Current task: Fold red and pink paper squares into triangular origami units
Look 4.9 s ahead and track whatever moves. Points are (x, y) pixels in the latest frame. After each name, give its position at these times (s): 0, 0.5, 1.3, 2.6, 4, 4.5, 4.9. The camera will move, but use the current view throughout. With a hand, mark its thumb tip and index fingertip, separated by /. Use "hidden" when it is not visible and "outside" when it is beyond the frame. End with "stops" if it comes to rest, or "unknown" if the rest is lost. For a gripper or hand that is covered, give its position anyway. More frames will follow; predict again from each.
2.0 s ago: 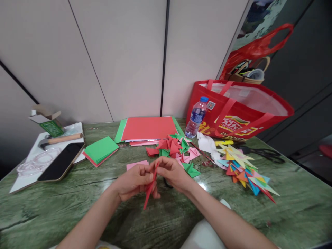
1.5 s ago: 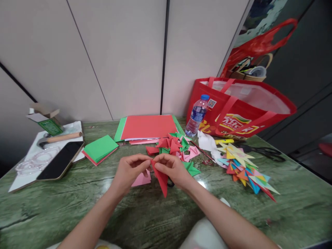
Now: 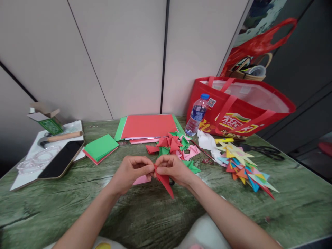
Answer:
red folded origami unit: (164, 180) (163, 179) (161, 180) (155, 175) (156, 161) (149, 168) (148, 171)
left hand: (155, 168)/(155, 173) (155, 165)/(154, 170) (154, 166)/(152, 171) (154, 164)/(152, 169) (154, 159)/(157, 157) (150, 158)/(152, 157) (152, 161)/(150, 158)
right hand: (157, 171)/(155, 167) (156, 169)/(155, 164) (155, 171)/(154, 166) (152, 167)/(154, 164) (157, 166)/(152, 158) (158, 163)/(150, 161) (157, 164)/(148, 163)

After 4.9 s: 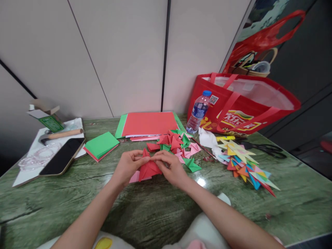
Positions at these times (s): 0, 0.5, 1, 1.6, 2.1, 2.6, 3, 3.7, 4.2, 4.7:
red folded origami unit: (149, 168) (149, 168) (146, 169) (148, 169) (153, 160) (149, 166) (152, 160) (153, 160) (153, 160) (154, 156)
left hand: (152, 158)/(151, 156) (154, 162)/(151, 160) (151, 163)/(148, 160) (157, 168)/(153, 165) (156, 164)/(157, 164) (157, 163)/(155, 167) (160, 170)/(159, 166) (156, 160)/(159, 169) (161, 173)/(162, 166) (159, 163)/(160, 168)
right hand: (157, 161)/(149, 160) (154, 164)/(151, 161) (154, 167)/(149, 161) (153, 171)/(156, 165) (155, 164)/(159, 161) (155, 162)/(151, 160) (156, 160)/(154, 156) (155, 163)/(154, 155) (155, 163)/(154, 156) (156, 160)/(156, 153)

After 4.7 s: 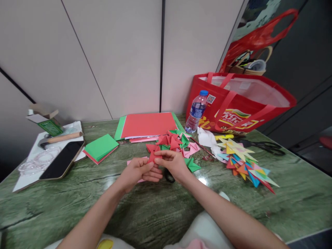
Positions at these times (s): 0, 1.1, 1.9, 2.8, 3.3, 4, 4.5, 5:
red folded origami unit: (153, 157) (153, 158) (152, 164) (149, 168) (150, 168) (147, 169) (149, 170) (150, 159)
left hand: (158, 164)/(159, 168) (155, 169)/(159, 165) (158, 170)/(156, 158) (151, 160)/(152, 157) (150, 158)/(147, 159) (152, 159)/(148, 160) (151, 155)/(154, 161) (149, 154)/(151, 152)
right hand: (156, 160)/(155, 154) (159, 157)/(158, 152) (155, 159)/(152, 160) (153, 163)/(152, 158) (156, 159)/(153, 155) (153, 167)/(151, 157) (153, 165)/(153, 158) (155, 162)/(153, 153)

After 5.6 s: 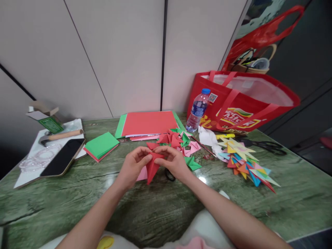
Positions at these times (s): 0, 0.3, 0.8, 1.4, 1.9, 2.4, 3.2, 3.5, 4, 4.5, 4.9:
red folded origami unit: (153, 166) (152, 167) (156, 169) (152, 169) (151, 158) (152, 158) (152, 155) (154, 157) (154, 160) stops
left hand: (154, 156)/(153, 154) (152, 156)/(150, 151) (153, 159)/(154, 155) (154, 159)/(157, 162) (154, 159)/(157, 157) (150, 160)/(155, 162) (153, 157)/(150, 160) (155, 158)/(150, 163) (155, 158)/(152, 165) (158, 166)/(153, 164) (157, 165)/(154, 164)
right hand: (155, 162)/(156, 152) (156, 159)/(157, 153) (157, 159)/(157, 155) (155, 163)/(157, 157) (156, 159)/(157, 156) (154, 162)/(155, 157) (156, 160)/(156, 151) (154, 164)/(156, 157) (153, 167)/(156, 163) (153, 167)/(157, 164) (154, 165)/(159, 165)

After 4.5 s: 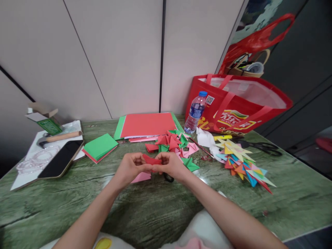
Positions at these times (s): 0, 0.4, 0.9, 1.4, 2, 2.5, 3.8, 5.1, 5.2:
red folded origami unit: (152, 161) (152, 163) (151, 162) (152, 157) (176, 146) stops
pink paper square: (141, 176) (141, 176) (141, 176) (141, 176) (141, 176) (141, 176) (142, 171) (141, 168) (141, 167)
left hand: (156, 167)/(152, 166) (155, 166)/(153, 165) (151, 162)/(147, 161) (132, 152)/(130, 149) (101, 157)/(100, 155) (99, 155)/(102, 154) (140, 176)/(144, 171) (148, 167)/(150, 161) (148, 167)/(150, 161)
right hand: (151, 168)/(155, 165) (153, 166)/(157, 166) (157, 154)/(153, 162) (151, 164)/(155, 168) (160, 149)/(163, 146) (153, 159)/(153, 159) (153, 182)/(145, 167) (150, 166)/(147, 167) (151, 165)/(147, 165)

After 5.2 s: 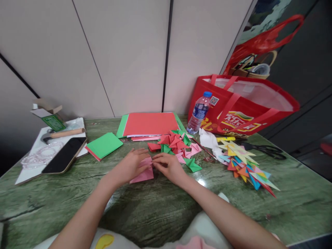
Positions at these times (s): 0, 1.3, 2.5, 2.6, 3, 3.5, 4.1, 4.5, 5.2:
pink paper square: (146, 165) (146, 148) (150, 157) stops
left hand: (151, 166)/(153, 160) (150, 158)/(150, 152) (150, 153)/(148, 148) stops
right hand: (153, 164)/(150, 164) (158, 158)/(156, 154) (158, 158)/(157, 153) stops

